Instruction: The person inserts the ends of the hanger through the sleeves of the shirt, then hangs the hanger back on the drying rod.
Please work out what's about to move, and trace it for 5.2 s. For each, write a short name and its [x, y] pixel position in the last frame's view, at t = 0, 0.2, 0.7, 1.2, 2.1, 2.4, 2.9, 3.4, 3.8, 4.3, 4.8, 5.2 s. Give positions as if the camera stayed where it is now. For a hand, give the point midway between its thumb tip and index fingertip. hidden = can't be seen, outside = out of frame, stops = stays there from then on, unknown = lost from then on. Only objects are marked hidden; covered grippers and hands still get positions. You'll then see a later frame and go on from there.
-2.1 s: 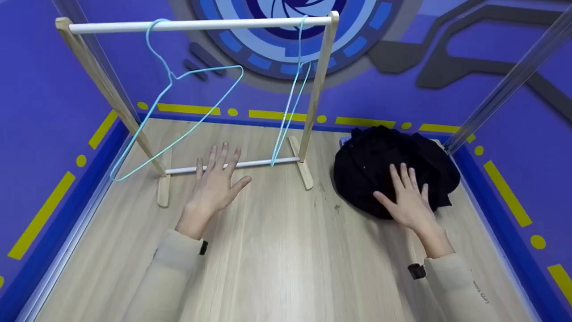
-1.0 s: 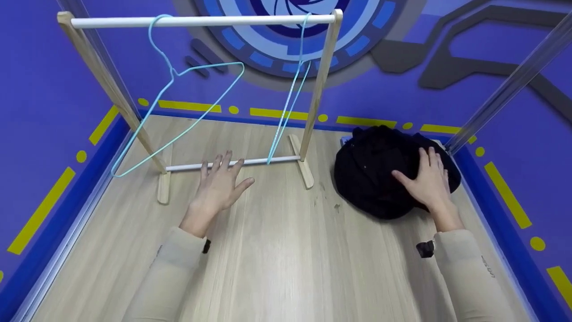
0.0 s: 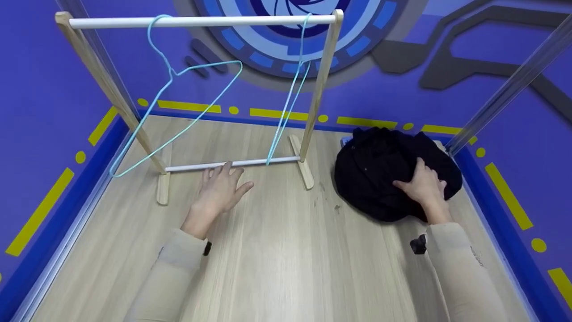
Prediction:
black button-up shirt: [393, 172] [393, 172] [392, 173] [388, 174] [382, 176] [378, 177] [374, 176] [370, 177] [366, 178] [362, 181] [359, 185] [358, 186]
left hand: [251, 179] [251, 180] [251, 182] [255, 184] [261, 188] [264, 189] [269, 192] [278, 194] [286, 192] [294, 188] [295, 188] [298, 191]
right hand: [409, 173] [404, 178] [400, 178] [398, 183] [386, 181] [372, 186] [356, 192] [346, 197] [338, 203] [332, 212] [327, 223] [327, 224]

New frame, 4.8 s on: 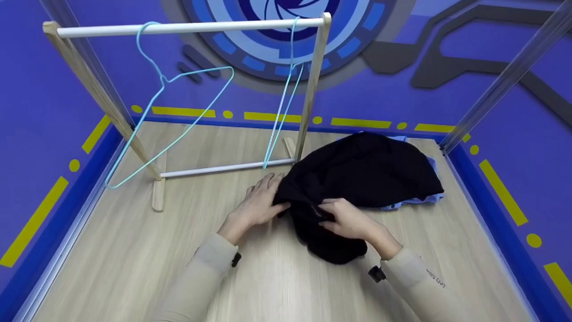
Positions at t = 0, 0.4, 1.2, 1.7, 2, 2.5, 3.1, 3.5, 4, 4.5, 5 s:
black button-up shirt: [354, 185] [352, 186] [345, 190] [343, 195] [342, 196] [344, 196] [345, 195] [346, 195] [344, 196] [341, 196] [338, 200]
right hand: [323, 224] [322, 225] [337, 208] [337, 203] [339, 196] [346, 187] [348, 187] [347, 192] [344, 194] [345, 193] [338, 193]

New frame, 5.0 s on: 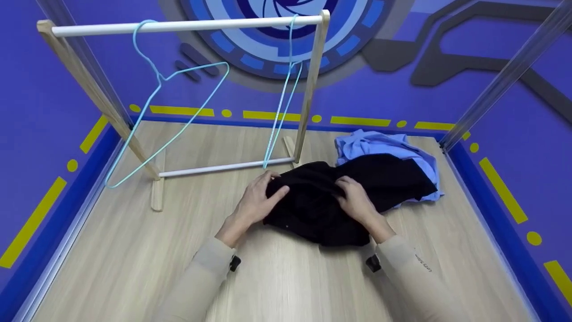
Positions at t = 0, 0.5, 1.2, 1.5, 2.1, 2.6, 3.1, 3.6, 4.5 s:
black button-up shirt: [338, 199] [326, 207] [322, 210] [323, 210] [322, 210] [319, 210] [315, 210] [310, 211] [308, 209]
left hand: [288, 185] [282, 179] [280, 182] [279, 183] [277, 185] [276, 185] [277, 187] [277, 187] [272, 187]
right hand: [337, 192] [315, 199] [329, 191] [344, 192] [343, 199] [337, 198] [333, 191] [323, 191] [339, 190]

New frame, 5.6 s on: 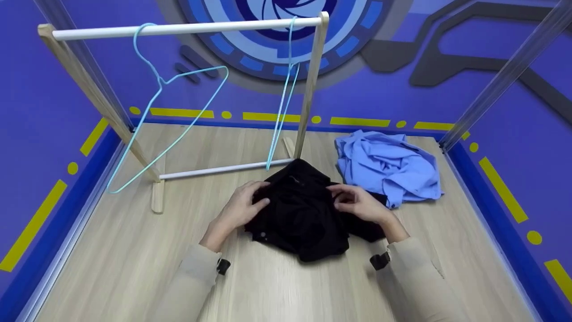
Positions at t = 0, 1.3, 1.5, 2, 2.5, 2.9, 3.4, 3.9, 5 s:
black button-up shirt: [308, 211] [308, 213] [308, 213] [309, 213] [309, 213] [310, 213] [310, 213] [314, 209] [322, 204]
left hand: [273, 195] [273, 189] [272, 187] [271, 186] [271, 182] [273, 183] [272, 182] [274, 183] [264, 193]
right hand: [333, 201] [332, 200] [331, 203] [330, 201] [328, 210] [322, 212] [334, 195] [342, 183] [357, 169]

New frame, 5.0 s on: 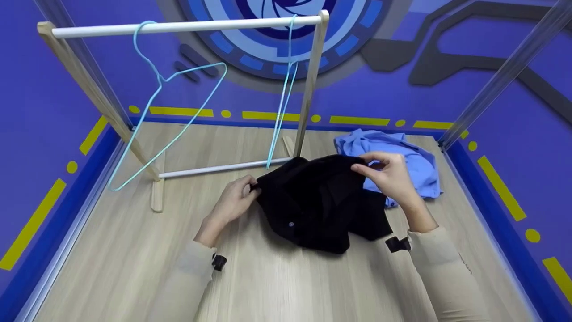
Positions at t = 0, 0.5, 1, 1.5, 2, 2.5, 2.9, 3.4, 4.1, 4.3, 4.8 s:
black button-up shirt: [322, 202] [320, 201] [315, 203] [311, 204] [307, 206] [305, 207] [304, 206] [305, 203] [301, 202] [301, 203] [303, 209]
left hand: [264, 191] [261, 188] [260, 184] [248, 178] [244, 176] [241, 184] [231, 188] [235, 186] [232, 178] [233, 176] [251, 184]
right hand: [357, 168] [362, 165] [367, 162] [365, 163] [363, 165] [364, 165] [368, 162] [371, 161] [374, 162] [372, 163] [359, 171]

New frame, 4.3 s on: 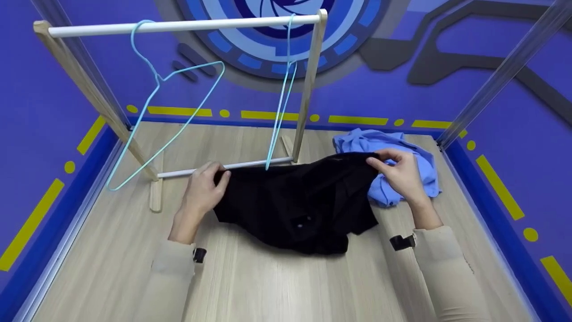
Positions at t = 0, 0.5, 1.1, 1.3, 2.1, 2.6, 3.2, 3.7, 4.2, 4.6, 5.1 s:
black button-up shirt: [299, 203] [302, 209] [302, 211] [302, 212] [301, 215] [299, 217] [300, 217] [299, 217] [301, 214] stops
left hand: [231, 176] [250, 184] [284, 193] [286, 196] [272, 190] [270, 190] [268, 190] [267, 190] stops
right hand: [371, 162] [358, 171] [348, 177] [346, 180] [351, 186] [353, 193] [349, 196] [348, 201] [352, 195] [353, 194] [357, 200]

